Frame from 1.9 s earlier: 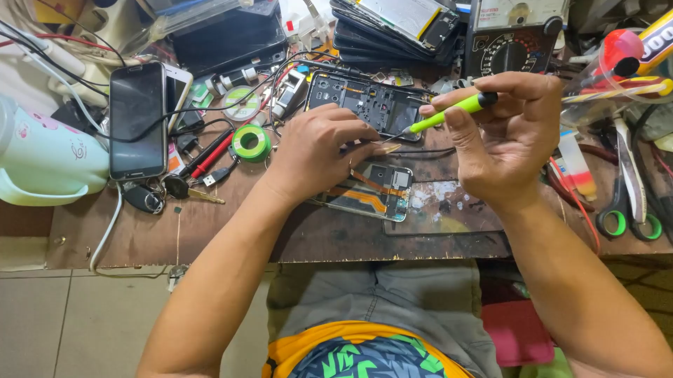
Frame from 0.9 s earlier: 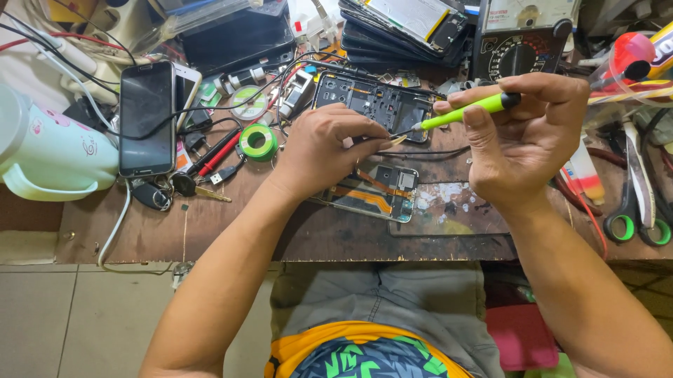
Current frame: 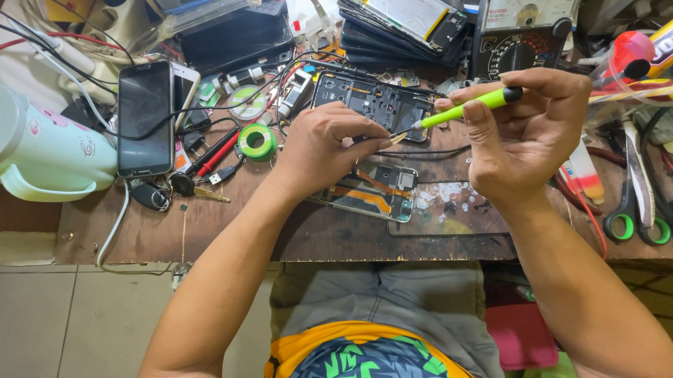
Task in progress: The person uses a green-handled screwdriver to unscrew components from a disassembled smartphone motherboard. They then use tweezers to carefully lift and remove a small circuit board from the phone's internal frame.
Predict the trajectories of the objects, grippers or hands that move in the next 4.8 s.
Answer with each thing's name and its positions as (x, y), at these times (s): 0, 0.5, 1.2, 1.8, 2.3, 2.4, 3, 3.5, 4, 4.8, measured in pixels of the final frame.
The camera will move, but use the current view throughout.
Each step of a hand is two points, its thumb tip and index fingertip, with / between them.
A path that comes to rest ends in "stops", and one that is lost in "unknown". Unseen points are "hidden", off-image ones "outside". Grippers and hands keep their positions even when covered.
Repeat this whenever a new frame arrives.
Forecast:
green-handled screwdriver: (463, 110) (465, 108) (465, 108) (461, 109) (461, 118) (457, 118) (463, 113) (465, 112) (502, 93) (461, 139)
phone internal frame with orange ribbon cables: (365, 190) (365, 190) (365, 190) (365, 190) (365, 190) (365, 190) (365, 190) (365, 190) (365, 190) (357, 170)
left hand: (389, 142)/(386, 140) (390, 138)/(383, 139) (389, 136)/(382, 138) (388, 134)/(380, 134) (390, 138)/(380, 141) (390, 140)/(382, 139) (396, 143)/(388, 142) (393, 144)/(394, 129) (398, 221)/(399, 152) (391, 197)/(395, 166)
right hand: (468, 99)/(511, 82) (468, 91)/(520, 83) (470, 96)/(524, 84) (469, 103)/(516, 87) (444, 127)/(503, 92) (442, 126)/(492, 95) (434, 120)/(496, 75) (436, 118)/(501, 70) (477, 98)/(553, 51) (440, 147)/(499, 101)

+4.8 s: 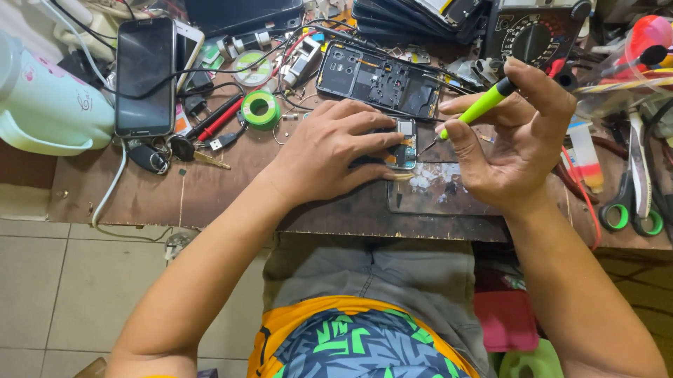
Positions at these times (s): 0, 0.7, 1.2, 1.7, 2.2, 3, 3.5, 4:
green-handled screwdriver: (473, 111) (458, 119) (457, 119) (440, 133) (443, 131) (424, 135) (436, 132) (438, 134)
right hand: (450, 120)/(516, 72) (434, 129)/(487, 86) (433, 129)/(485, 85) (452, 130)/(466, 112) (430, 130)/(482, 114) (429, 134)/(443, 125) (417, 138)/(452, 130) (421, 136)/(461, 128)

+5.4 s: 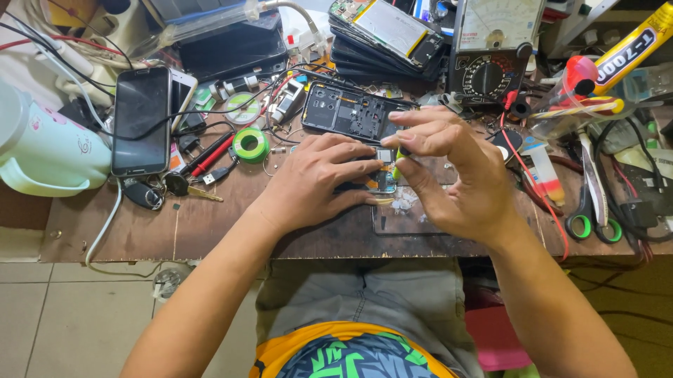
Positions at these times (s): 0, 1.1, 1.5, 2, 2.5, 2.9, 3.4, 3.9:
green-handled screwdriver: (400, 160) (408, 160) (439, 131) (384, 157) (359, 162) (410, 144) (420, 156) (458, 109)
phone internal frame with orange ribbon cables: (348, 167) (345, 167) (345, 165) (344, 171) (333, 171) (364, 138) (374, 130) (364, 136)
left hand: (379, 199)/(382, 167) (377, 198)/(380, 169) (372, 198)/(377, 159) (287, 142)/(331, 121) (267, 138)/(322, 114) (286, 114)/(271, 69) (362, 108)/(330, 104) (355, 61)/(373, 53)
right hand: (399, 160)/(414, 154) (400, 163)/(429, 151) (435, 132)/(451, 99) (363, 198)/(357, 144) (346, 202)/(332, 145) (367, 176)/(383, 111) (369, 179)/(399, 116) (424, 107)/(417, 85)

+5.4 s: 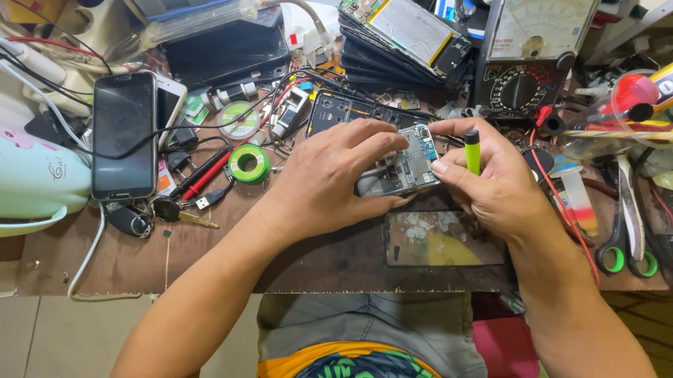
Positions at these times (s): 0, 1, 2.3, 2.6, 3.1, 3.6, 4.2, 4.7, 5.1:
green-handled screwdriver: (473, 156) (468, 155) (538, 135) (481, 123) (473, 133) (462, 135) (462, 134) (459, 155) (460, 154)
phone internal frame with orange ribbon cables: (387, 166) (387, 165) (374, 203) stops
left hand: (406, 197)/(403, 148) (406, 191)/(405, 149) (389, 238)/(397, 199) (393, 235)/(397, 200) stops
right hand: (434, 164)/(432, 133) (437, 172)/(437, 130) (587, 112)/(523, 98) (452, 134)/(470, 91) (446, 143)/(505, 96) (435, 149)/(487, 101) (434, 150)/(484, 102) (449, 157)/(494, 139) (460, 152)/(493, 135)

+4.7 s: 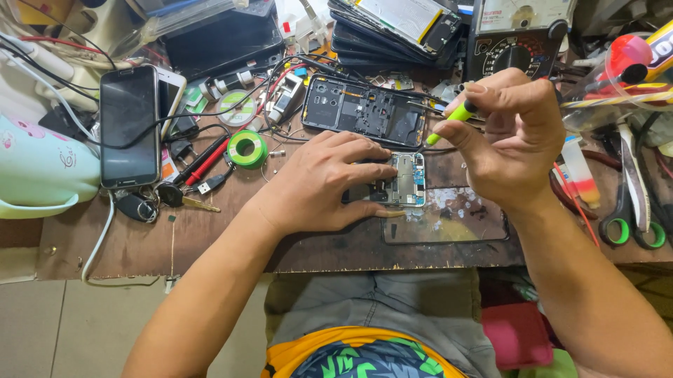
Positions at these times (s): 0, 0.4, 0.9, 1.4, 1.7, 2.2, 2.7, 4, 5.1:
green-handled screwdriver: (449, 124) (450, 122) (444, 113) (446, 119) (441, 118) (437, 117) (435, 117) (438, 111) (439, 116)
right hand: (439, 127)/(482, 104) (450, 120)/(480, 100) (444, 119)/(462, 82) (432, 126)/(461, 94) (424, 137)/(451, 90) (432, 119)/(443, 82) (422, 135)/(440, 84) (447, 104)/(451, 65) (425, 128)/(444, 80)

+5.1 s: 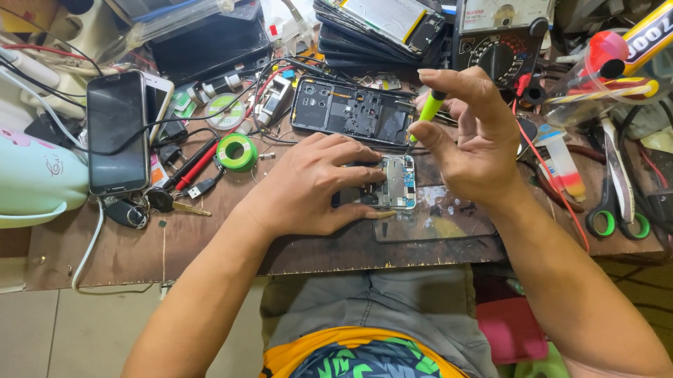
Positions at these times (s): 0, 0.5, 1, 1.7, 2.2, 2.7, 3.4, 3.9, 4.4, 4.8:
green-handled screwdriver: (426, 116) (441, 107) (466, 87) (420, 110) (421, 111) (434, 103) (445, 117) (455, 118) (471, 138) (454, 145)
left hand: (380, 212)/(383, 179) (380, 212)/(383, 181) (328, 154)/(358, 143) (336, 150)/(359, 140) (339, 162)/(357, 147) (332, 161)/(356, 150) (381, 214)/(380, 185) (379, 221)/(380, 186) (382, 216)/(382, 182) (381, 215)/(382, 182)
right hand: (412, 127)/(429, 80) (424, 110)/(456, 58) (455, 78)/(503, 44) (409, 110)/(454, 79) (409, 112)/(453, 80) (420, 100)/(471, 69) (429, 119)/(481, 83) (442, 112)/(487, 83) (459, 131)/(519, 104) (441, 143)/(496, 117)

